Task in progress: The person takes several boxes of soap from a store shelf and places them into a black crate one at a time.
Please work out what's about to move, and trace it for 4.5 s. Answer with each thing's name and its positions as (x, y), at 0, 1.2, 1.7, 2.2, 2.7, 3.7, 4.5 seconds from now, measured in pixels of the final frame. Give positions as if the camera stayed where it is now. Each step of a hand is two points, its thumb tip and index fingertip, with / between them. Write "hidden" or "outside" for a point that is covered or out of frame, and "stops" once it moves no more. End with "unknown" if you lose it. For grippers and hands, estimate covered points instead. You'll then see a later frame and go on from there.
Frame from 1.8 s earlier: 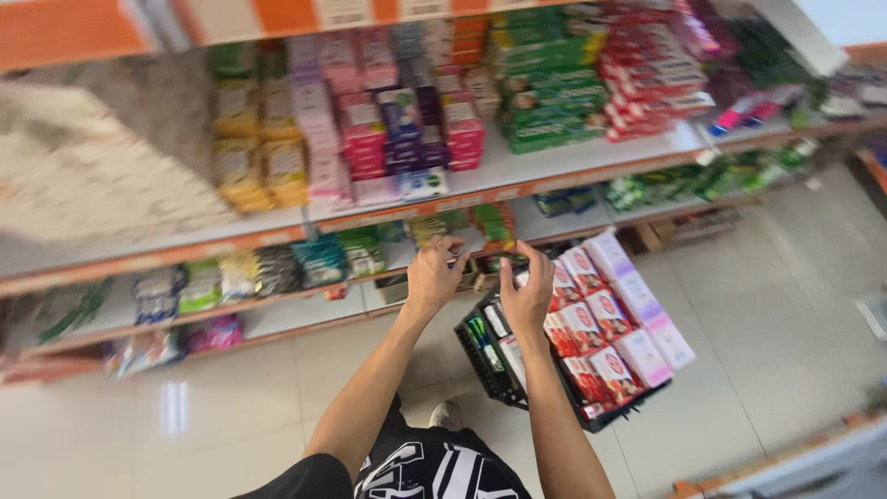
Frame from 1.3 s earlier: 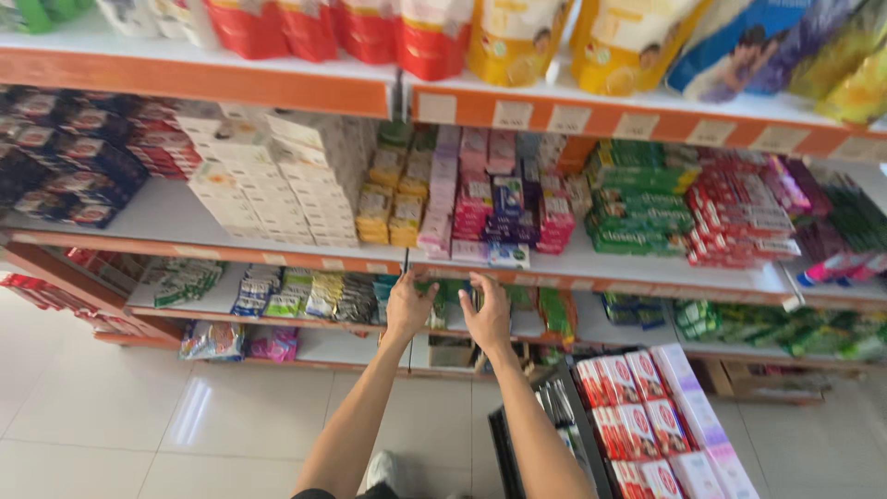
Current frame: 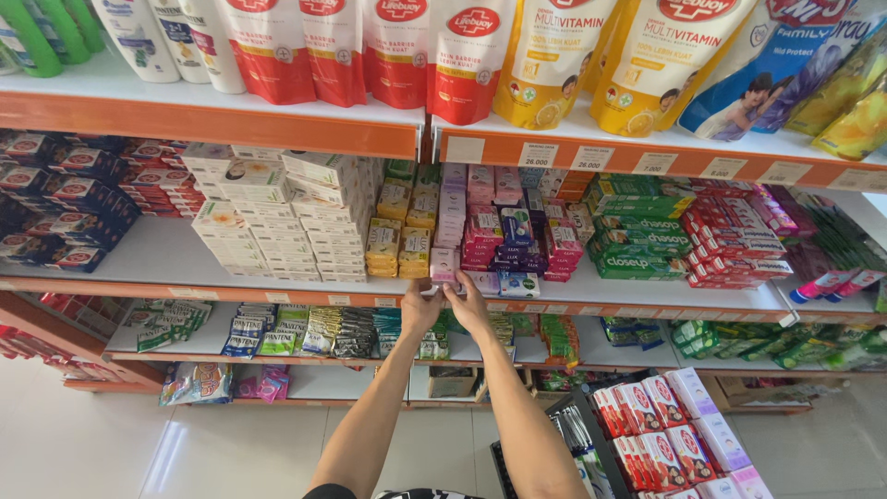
pink and white soap box: (443, 265) (559, 311) (667, 385) (734, 451) (730, 466) (700, 462) (699, 459)
left hand: (442, 290)/(429, 281) (541, 299)/(540, 292) (651, 363)/(648, 357) (714, 430)/(721, 416) (710, 441)/(720, 428) (682, 440)/(689, 430) (685, 449)/(692, 431)
right hand: (444, 282)/(454, 268) (562, 322)/(576, 315) (664, 401)/(688, 402) (729, 470)/(765, 477) (710, 489)/(764, 479) (687, 485)/(729, 480) (684, 485)/(708, 482)

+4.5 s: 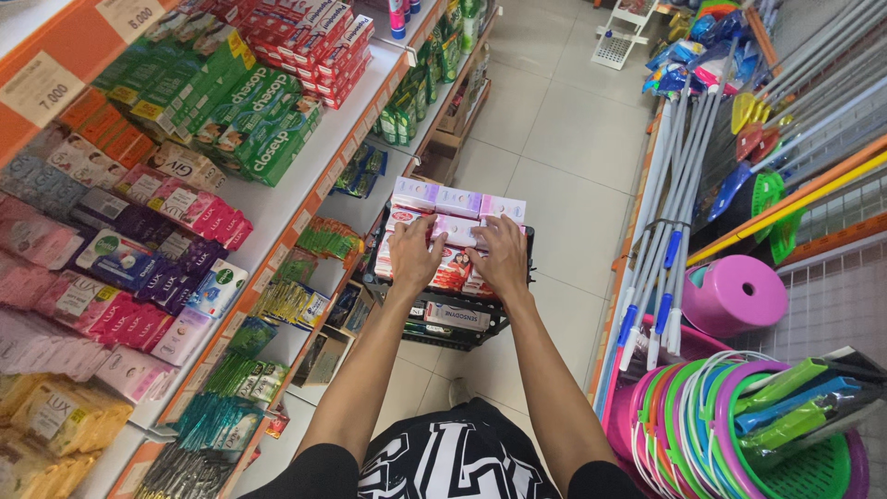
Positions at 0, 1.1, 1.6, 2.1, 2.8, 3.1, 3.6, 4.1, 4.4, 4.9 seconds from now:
pink and white soap box: (134, 374) (134, 374) (134, 374) (132, 373) (147, 392) (174, 423) (165, 442) (194, 392) (237, 367) (324, 312)
left hand: (445, 235)/(437, 217) (224, 335)/(213, 334) (158, 422)/(131, 423) (172, 387)/(136, 394) (148, 419)/(138, 418) (167, 438)/(142, 432) (150, 446)/(96, 441) (206, 406)/(181, 394) (237, 373)/(216, 357) (317, 300)/(305, 276)
right hand: (468, 252)/(473, 233) (283, 308)/(277, 297) (182, 389)/(171, 380) (176, 377)/(150, 354) (185, 375)/(179, 333) (191, 409)/(179, 385) (194, 442)/(165, 398) (216, 402)/(206, 351) (256, 363)/(253, 316) (337, 322)/(344, 278)

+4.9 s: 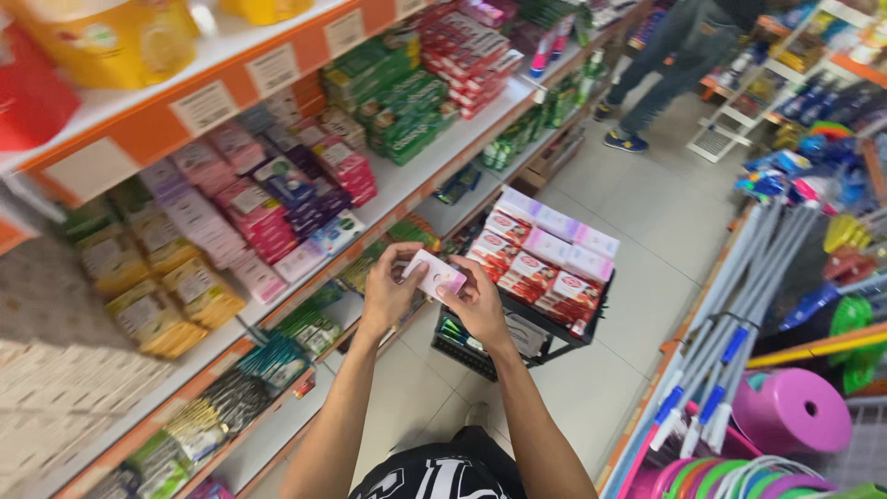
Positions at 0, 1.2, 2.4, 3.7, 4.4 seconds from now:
pink and white soap box: (435, 276) (591, 286) (582, 291) stops
left hand: (427, 266)/(423, 244) (565, 286)/(572, 258) (560, 296)/(565, 271) (308, 312)/(296, 297) (297, 312)/(269, 302)
right hand: (437, 290)/(451, 256) (593, 307)/(622, 285) (584, 315)/(603, 298) (362, 298)/(363, 281) (301, 319)/(269, 297)

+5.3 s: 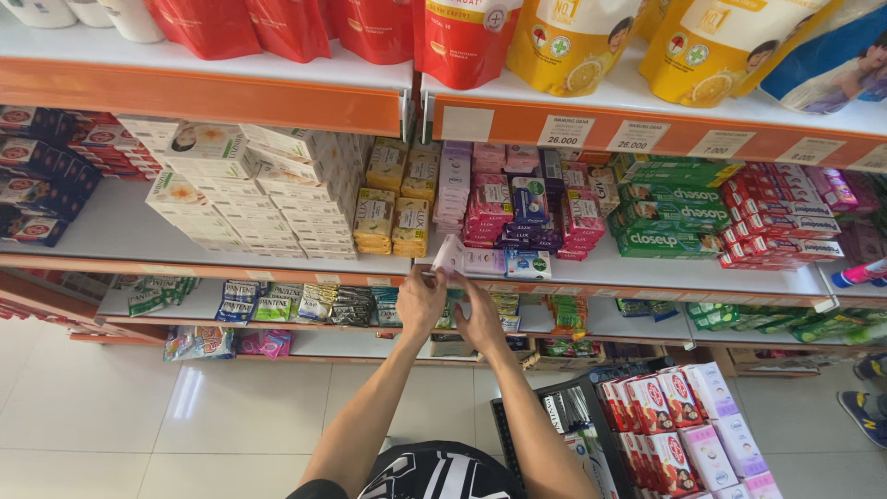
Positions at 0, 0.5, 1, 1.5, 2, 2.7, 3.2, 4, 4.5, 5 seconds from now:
pink and white soap box: (448, 256) (443, 268) (498, 279) (601, 332) (691, 413) (729, 483) (687, 473) (686, 477) (689, 468) (689, 468)
left hand: (437, 274)/(433, 274) (418, 273)/(415, 272) (472, 267)/(471, 273) (572, 310)/(571, 314) (680, 384)/(691, 381) (728, 451)/(748, 450) (683, 446)/(690, 444) (677, 449)/(677, 437) (656, 416)/(661, 397) (504, 293)/(502, 285)
right hand: (457, 306)/(456, 272) (466, 283)/(474, 262) (519, 294)/(523, 283) (620, 352)/(625, 344) (691, 440)/(705, 433) outside (663, 498)/outside (663, 493)/(697, 491) (637, 444)/(659, 437) (552, 346)/(563, 335)

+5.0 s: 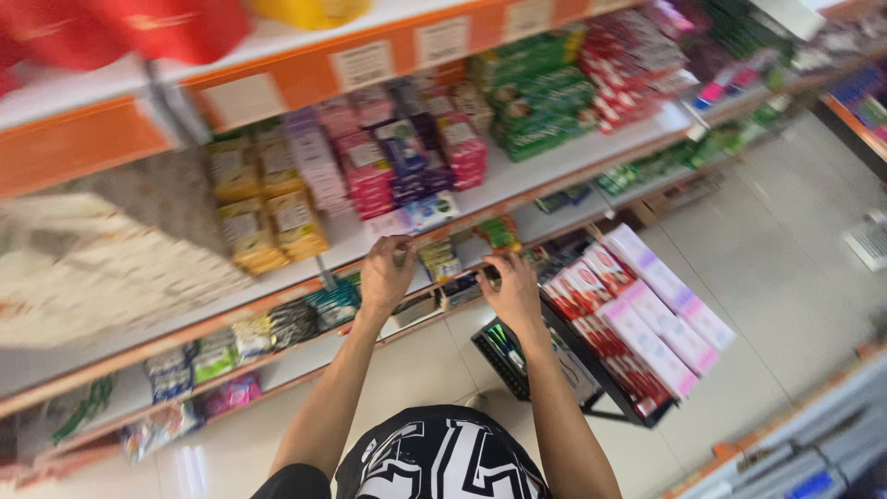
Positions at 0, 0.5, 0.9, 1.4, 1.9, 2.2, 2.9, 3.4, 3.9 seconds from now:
lilac and white soap box: (388, 226) (388, 226) (388, 226) (382, 228) (382, 231) (379, 236) (393, 261) (473, 244) (585, 264)
left hand: (415, 249)/(411, 242) (371, 264)/(359, 245) (391, 262)/(374, 242) (383, 240)/(358, 220) (381, 250)/(359, 227) (382, 255)/(360, 236) (393, 284)/(370, 266) (460, 266)/(454, 240) (568, 278)/(584, 245)
right hand: (481, 277)/(486, 262) (403, 262)/(394, 234) (402, 269)/(388, 232) (410, 266)/(398, 225) (404, 269)/(387, 233) (401, 269)/(385, 235) (420, 243)/(414, 224) (496, 239)/(496, 225) (611, 273)/(620, 256)

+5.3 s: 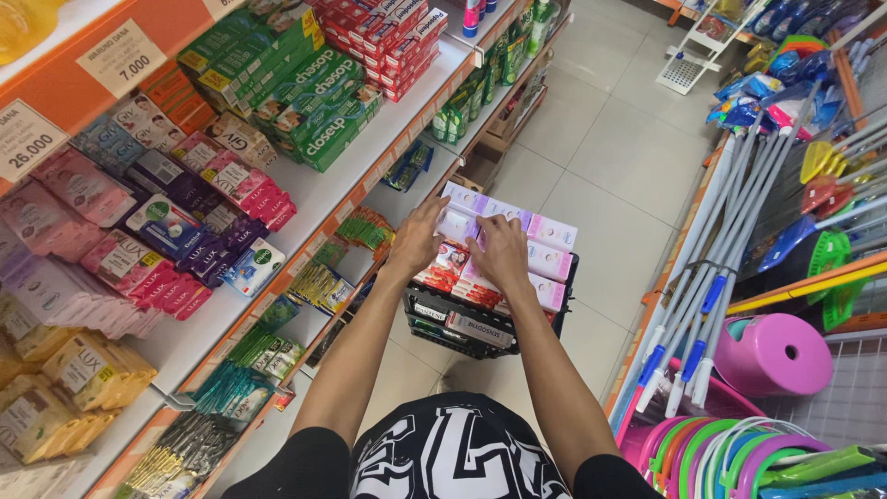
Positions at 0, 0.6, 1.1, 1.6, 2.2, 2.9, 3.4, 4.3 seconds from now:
lilac and white soap box: (49, 291) (49, 291) (49, 291) (49, 291) (47, 287) (90, 324) (150, 339) (347, 231)
left hand: (440, 239)/(450, 200) (429, 248)/(425, 209) (289, 280)/(280, 270) (111, 330)/(72, 339) (98, 268)/(22, 294) (138, 344)/(79, 352) (152, 355)/(114, 342) (325, 236)/(313, 216)
right hand: (471, 241)/(476, 222) (462, 242)/(464, 231) (363, 262)/(362, 252) (238, 311)/(231, 301) (244, 295)/(231, 289) (176, 307)/(171, 280) (181, 309)/(164, 288) (375, 228)/(372, 207)

